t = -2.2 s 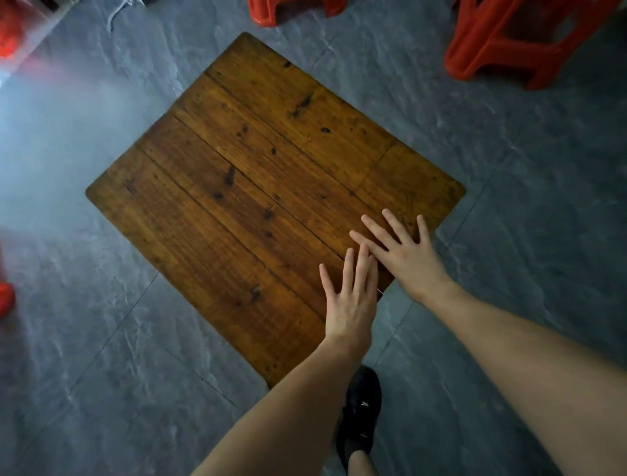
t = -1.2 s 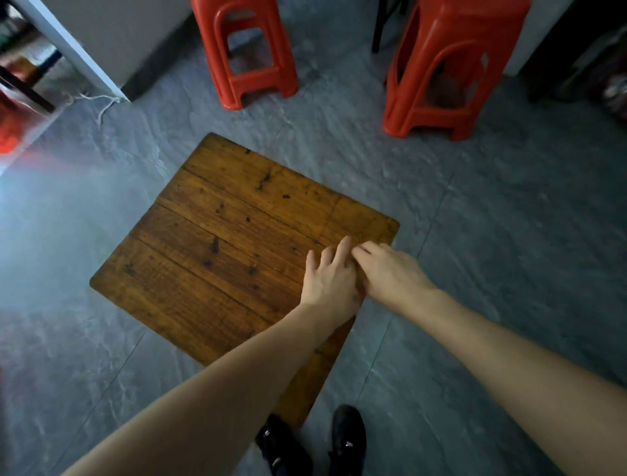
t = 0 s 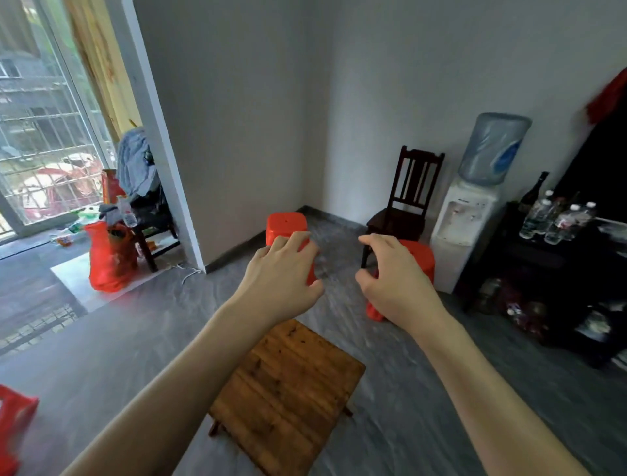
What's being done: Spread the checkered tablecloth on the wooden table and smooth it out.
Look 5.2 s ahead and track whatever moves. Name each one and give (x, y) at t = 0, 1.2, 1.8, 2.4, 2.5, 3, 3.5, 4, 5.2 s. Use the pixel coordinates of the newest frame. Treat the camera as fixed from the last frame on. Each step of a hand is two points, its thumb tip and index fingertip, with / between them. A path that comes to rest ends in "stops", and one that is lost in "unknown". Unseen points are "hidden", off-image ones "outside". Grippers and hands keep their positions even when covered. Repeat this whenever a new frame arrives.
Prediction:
left hand: (322, 276)/(318, 248) outside outside outside outside outside outside outside unknown

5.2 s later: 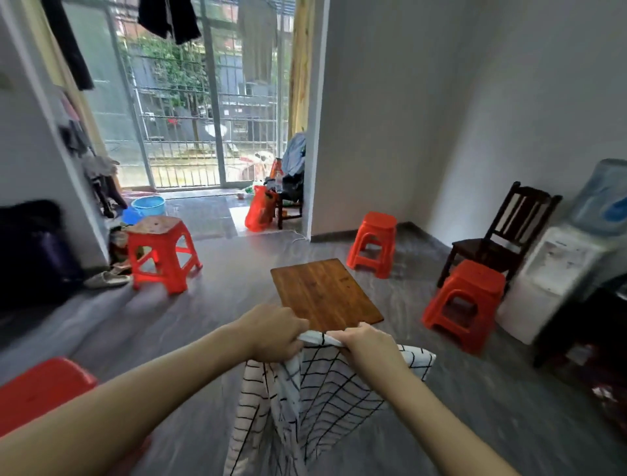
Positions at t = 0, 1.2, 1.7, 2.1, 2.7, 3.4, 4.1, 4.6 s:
white checkered tablecloth: (313, 393) (270, 286) (282, 257) (283, 238) (287, 221) (308, 224) (327, 223) (328, 226)
left hand: (303, 337)/(297, 334) (201, 214)/(195, 222) (219, 197)/(212, 199) (213, 181)/(209, 186) (233, 173)/(230, 179) (322, 173)/(318, 180) (326, 184)/(328, 181) (325, 182)/(325, 180)
right hand: (336, 340)/(321, 331) (380, 260)/(361, 245) (368, 248)/(357, 240) (360, 221)/(344, 212) (355, 219)/(343, 202) (314, 194)/(315, 188) (328, 181)/(326, 178) (332, 192)/(331, 184)

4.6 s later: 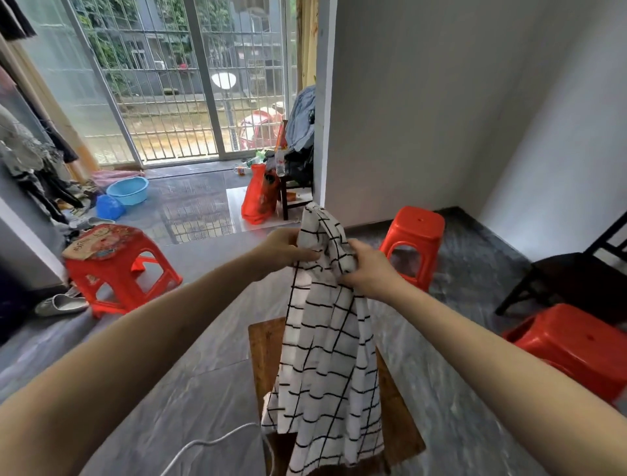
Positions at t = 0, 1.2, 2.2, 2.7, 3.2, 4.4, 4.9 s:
white checkered tablecloth: (325, 353) (296, 328) (287, 329) (350, 324) (360, 318) (344, 317) (331, 352)
left hand: (318, 257)/(320, 248) (259, 210)/(258, 216) (208, 214)/(198, 210) (217, 239)/(194, 240) (180, 260)/(175, 258) unknown
right hand: (335, 276)/(336, 249) (383, 278)/(380, 256) (406, 333)/(407, 325) (494, 226)/(500, 237) (567, 222)/(570, 225) (516, 270)/(518, 269) (506, 295)/(508, 295)

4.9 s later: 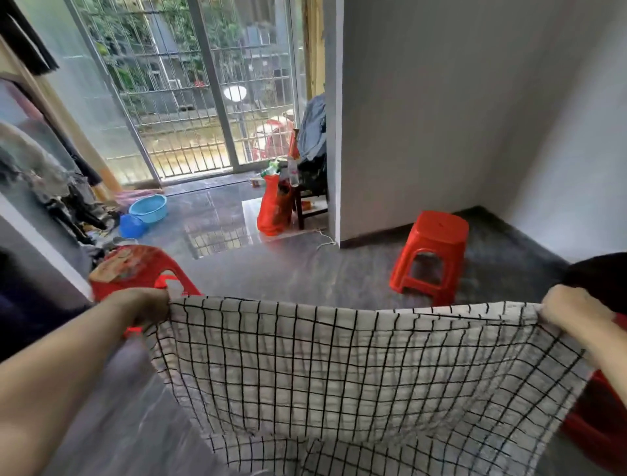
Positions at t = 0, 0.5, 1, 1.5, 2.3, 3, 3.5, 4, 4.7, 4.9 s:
white checkered tablecloth: (358, 388) (348, 381) (350, 296) (335, 239) (345, 328) (357, 390) (366, 438) (365, 440) (358, 427) (357, 426)
left hand: (162, 318)/(157, 321) (188, 291)/(192, 295) (216, 211)/(219, 203) (201, 218)/(205, 205) (199, 423)/(204, 398) unknown
right hand: (551, 318)/(553, 317) (484, 297)/(482, 302) (441, 200)/(434, 196) (448, 190)/(443, 187) (491, 356)/(484, 352) unknown

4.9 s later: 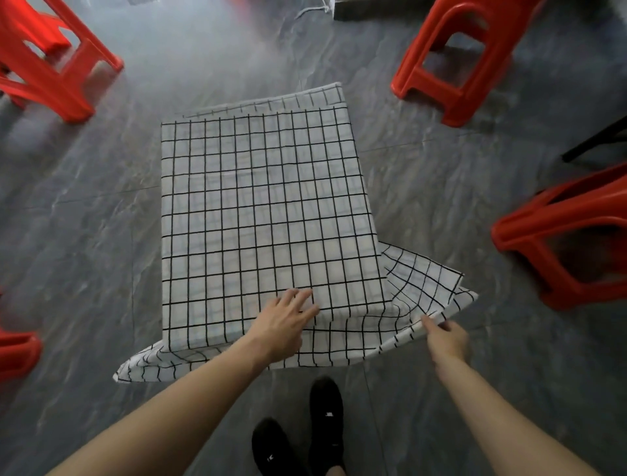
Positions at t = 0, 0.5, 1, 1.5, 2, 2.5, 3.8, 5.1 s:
left hand: (296, 330)/(318, 301) (337, 334)/(355, 304) (338, 352)/(352, 304) (239, 341)/(241, 284) outside unknown
right hand: (424, 316)/(428, 329) (451, 365)/(456, 363) (374, 353)/(382, 335) (372, 304)/(375, 275) (299, 137)/(302, 44) unknown

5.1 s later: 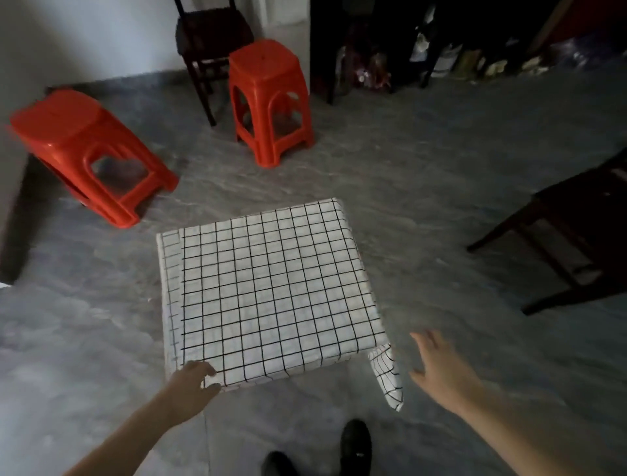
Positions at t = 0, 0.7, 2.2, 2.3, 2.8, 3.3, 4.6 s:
white checkered tablecloth: (269, 292) (269, 292) (261, 297) (261, 295) (267, 295) (270, 294) (283, 290)
left hand: (218, 383)/(214, 371) (189, 370)/(181, 351) (123, 364)/(113, 369) (126, 364)/(115, 372) (142, 353)/(136, 356) (146, 341)/(136, 346) (227, 390)/(217, 339)
right hand: (406, 366)/(411, 331) (358, 362)/(345, 334) (340, 355)/(343, 315) (341, 356)/(351, 314) (369, 339)/(372, 304) (387, 290)/(381, 288) (374, 350)/(385, 313)

